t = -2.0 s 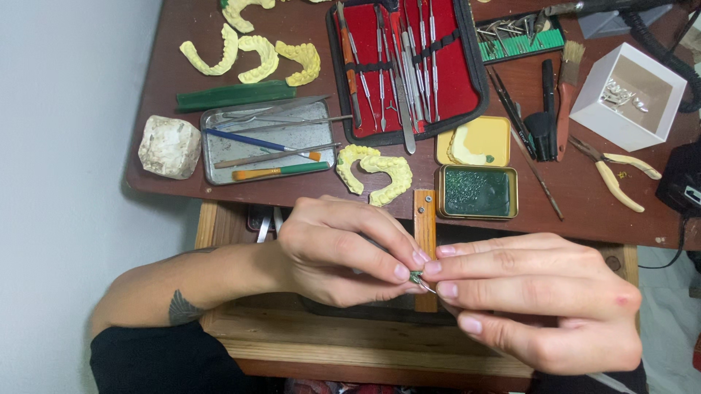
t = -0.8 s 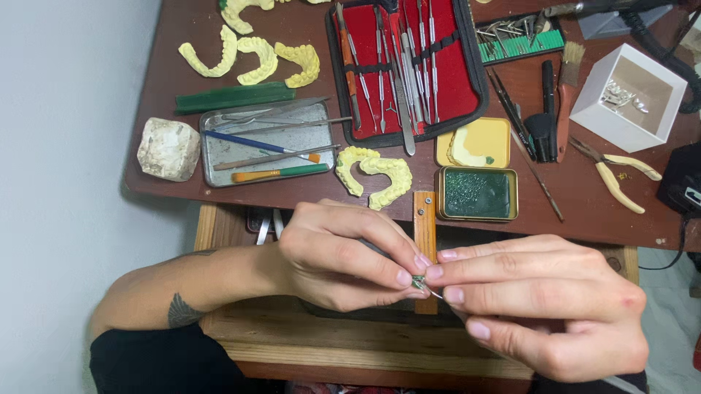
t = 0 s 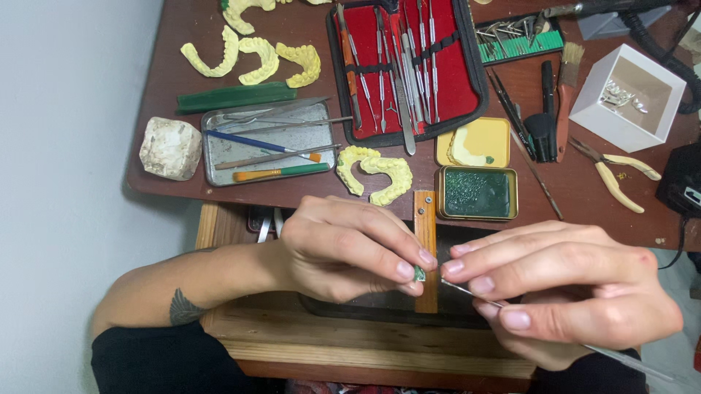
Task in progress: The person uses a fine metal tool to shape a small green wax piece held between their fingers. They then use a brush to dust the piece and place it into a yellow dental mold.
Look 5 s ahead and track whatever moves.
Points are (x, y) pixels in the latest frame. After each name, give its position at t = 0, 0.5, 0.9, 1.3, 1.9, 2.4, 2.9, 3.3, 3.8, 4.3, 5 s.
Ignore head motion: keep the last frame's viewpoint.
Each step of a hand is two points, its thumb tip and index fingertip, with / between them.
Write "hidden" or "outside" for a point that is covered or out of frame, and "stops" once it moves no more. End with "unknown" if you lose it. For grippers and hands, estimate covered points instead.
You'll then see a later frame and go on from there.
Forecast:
small green wax piece: (419, 274) (418, 272) (420, 267) (422, 271) (420, 275) (420, 272) (419, 253) (417, 238) (409, 246) stops
thin metal carving tool: (553, 332) (523, 353) (520, 342) (533, 338) (531, 342) (560, 334) (656, 154) (575, 115) (571, 96) (645, 96) (532, 280)
left hand: (416, 295)/(411, 275) (412, 288)/(413, 267) (413, 281)/(415, 264) (407, 277)/(415, 265) (405, 278)/(413, 266) (414, 286)/(415, 270) (396, 270)/(406, 280) (411, 259)/(408, 237) (408, 267)/(396, 243) (407, 239)/(424, 250) (414, 270)/(406, 255)
right hand: (483, 318)/(506, 319) (448, 318)/(470, 318) (455, 313)/(465, 311) (455, 309)/(473, 312) (469, 318)/(474, 308) (487, 312)/(502, 314) (592, 76)/(613, 112) (557, 135)/(594, 129) (556, 126)/(586, 119) (578, 55)/(632, 104) (463, 272)/(488, 264)

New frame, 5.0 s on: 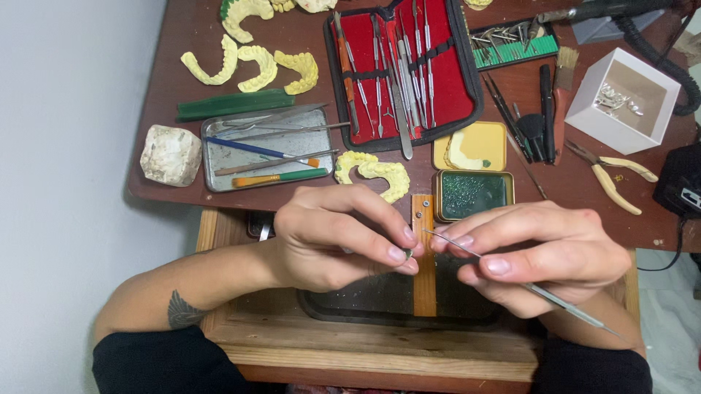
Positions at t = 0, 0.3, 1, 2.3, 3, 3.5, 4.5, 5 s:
small green wax piece: (407, 253) (406, 255) (399, 266) (400, 270) (401, 272) (402, 275) (407, 275) (405, 280)
thin metal carving tool: (526, 283) (519, 315) (502, 339) (498, 343) (500, 347) (501, 347) (497, 347) (498, 352)
left hand: (409, 274)/(401, 260) (408, 279)/(395, 259) (401, 276)/(393, 254) (404, 285)/(391, 261) (407, 290)/(391, 262) (405, 290)/(394, 266) (408, 300)/(395, 273) (404, 303)/(391, 277)
right hand: (458, 275)/(482, 268) (455, 291)/(475, 290) (452, 317)/(454, 298) (452, 323)/(446, 287) (452, 324)/(447, 289) (451, 325)/(451, 295) (447, 329)/(449, 302) (449, 332)/(447, 300)

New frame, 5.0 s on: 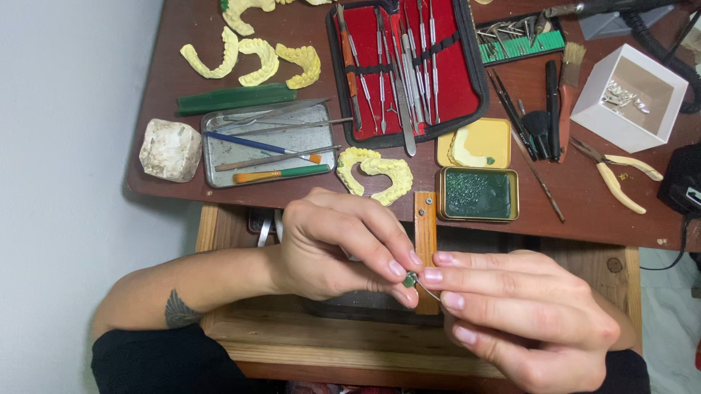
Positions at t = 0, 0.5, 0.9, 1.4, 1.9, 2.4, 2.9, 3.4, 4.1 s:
small green wax piece: (410, 280) (408, 279) (407, 280) (414, 261) (414, 250) (412, 253) (406, 255) (406, 251) (406, 259)
thin metal carving tool: (504, 353) (505, 351) (505, 352) (549, 327) (526, 336) (535, 331) (503, 337) (494, 333) (497, 336)
left hand: (408, 304)/(395, 277) (404, 304)/(393, 276) (404, 307)/(394, 277) (408, 278)/(408, 256) (407, 263)/(408, 242) (412, 272)/(405, 243) (399, 268)/(396, 255) (403, 270)/(395, 252) (395, 266)/(397, 257)
right hand: (453, 333)/(452, 300) (448, 330)/(455, 307) (450, 331)/(450, 295) (468, 315)/(497, 310) (450, 310)/(464, 308) (456, 315)/(477, 313) (439, 308)/(453, 306) (437, 313)/(449, 304) (439, 311)/(454, 311)

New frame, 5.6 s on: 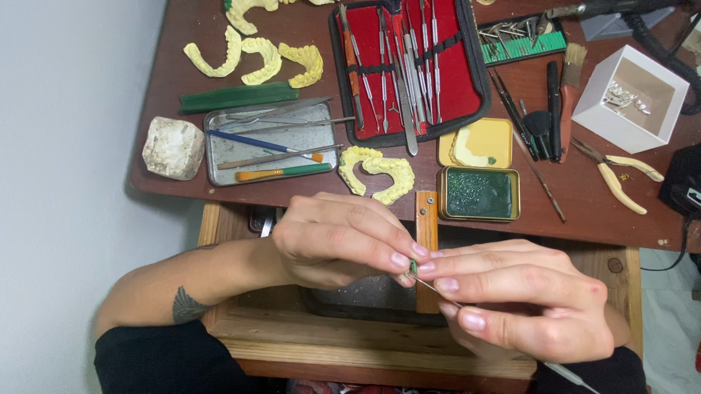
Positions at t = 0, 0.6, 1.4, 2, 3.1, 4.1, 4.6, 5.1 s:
right hand: (460, 325)/(448, 289) (462, 329)/(450, 296) (463, 327)/(451, 295) (454, 324)/(449, 292) (457, 328)/(447, 293) (447, 311)/(471, 319) (463, 320)/(447, 286) (445, 311)/(467, 320)

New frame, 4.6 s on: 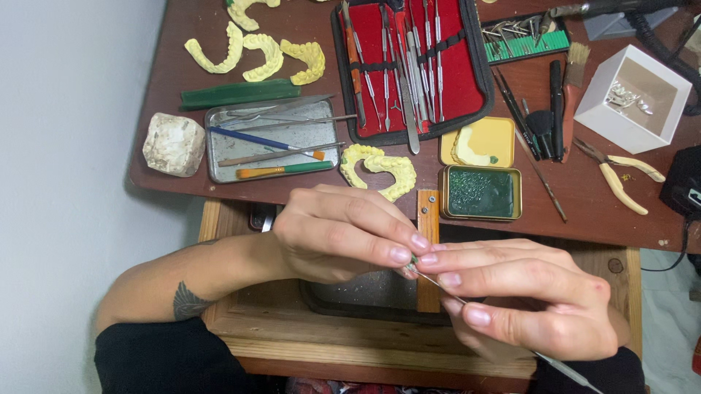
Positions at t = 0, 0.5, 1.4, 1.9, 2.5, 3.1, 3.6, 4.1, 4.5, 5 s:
thin metal carving tool: (515, 339) (524, 340) (520, 343) (518, 336) (521, 341) (517, 341) (508, 342) (512, 341) (512, 347) (503, 349)
left hand: (406, 266)/(406, 256) (393, 262)/(404, 265) (406, 268)/(401, 265) (405, 264)/(403, 264) (404, 273)/(405, 270) (412, 279)/(407, 263) (412, 275)/(404, 256) (412, 272)/(405, 256) (410, 275)/(408, 260) (416, 280)/(405, 261)
right hand: (466, 319)/(451, 285) (449, 310)/(472, 319) (467, 322)/(461, 295) (448, 303)/(468, 317) (471, 322)/(455, 289) (457, 307)/(471, 319) (459, 320)/(456, 286) (462, 320)/(463, 296) (461, 328)/(462, 300) (454, 326)/(460, 314)

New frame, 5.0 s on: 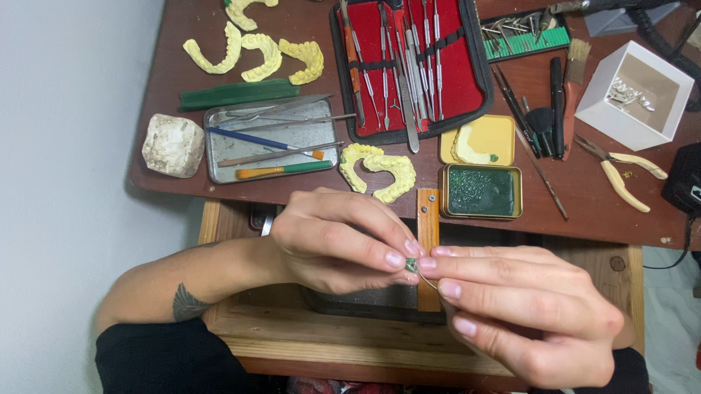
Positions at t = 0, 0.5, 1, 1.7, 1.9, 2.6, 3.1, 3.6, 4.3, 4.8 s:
small green wax piece: (411, 265) (412, 267) (413, 266) (413, 268) (414, 268) (413, 273) (413, 274) (413, 272) (414, 280) (415, 282)
thin metal carving tool: (502, 350) (504, 352) (503, 348) (506, 349) (505, 351) (502, 357) (504, 356) (492, 361) (500, 361) (527, 347)
left hand: (413, 281)/(402, 263) (415, 286)/(405, 268) (411, 285)/(404, 267) (412, 285)/(404, 267) (413, 287)/(405, 269) (410, 293)/(404, 272) (414, 293)/(404, 273) (412, 289)/(405, 272) (416, 299)/(407, 278) (413, 301)/(406, 280)
right hand: (452, 327)/(458, 315) (455, 333)/(454, 306) (453, 330)/(459, 318) (454, 330)/(461, 321) (454, 329)/(456, 299) (455, 335)/(467, 331) (455, 332)/(451, 301) (454, 326)/(445, 297) (455, 333)/(450, 303) (479, 336)/(460, 299)

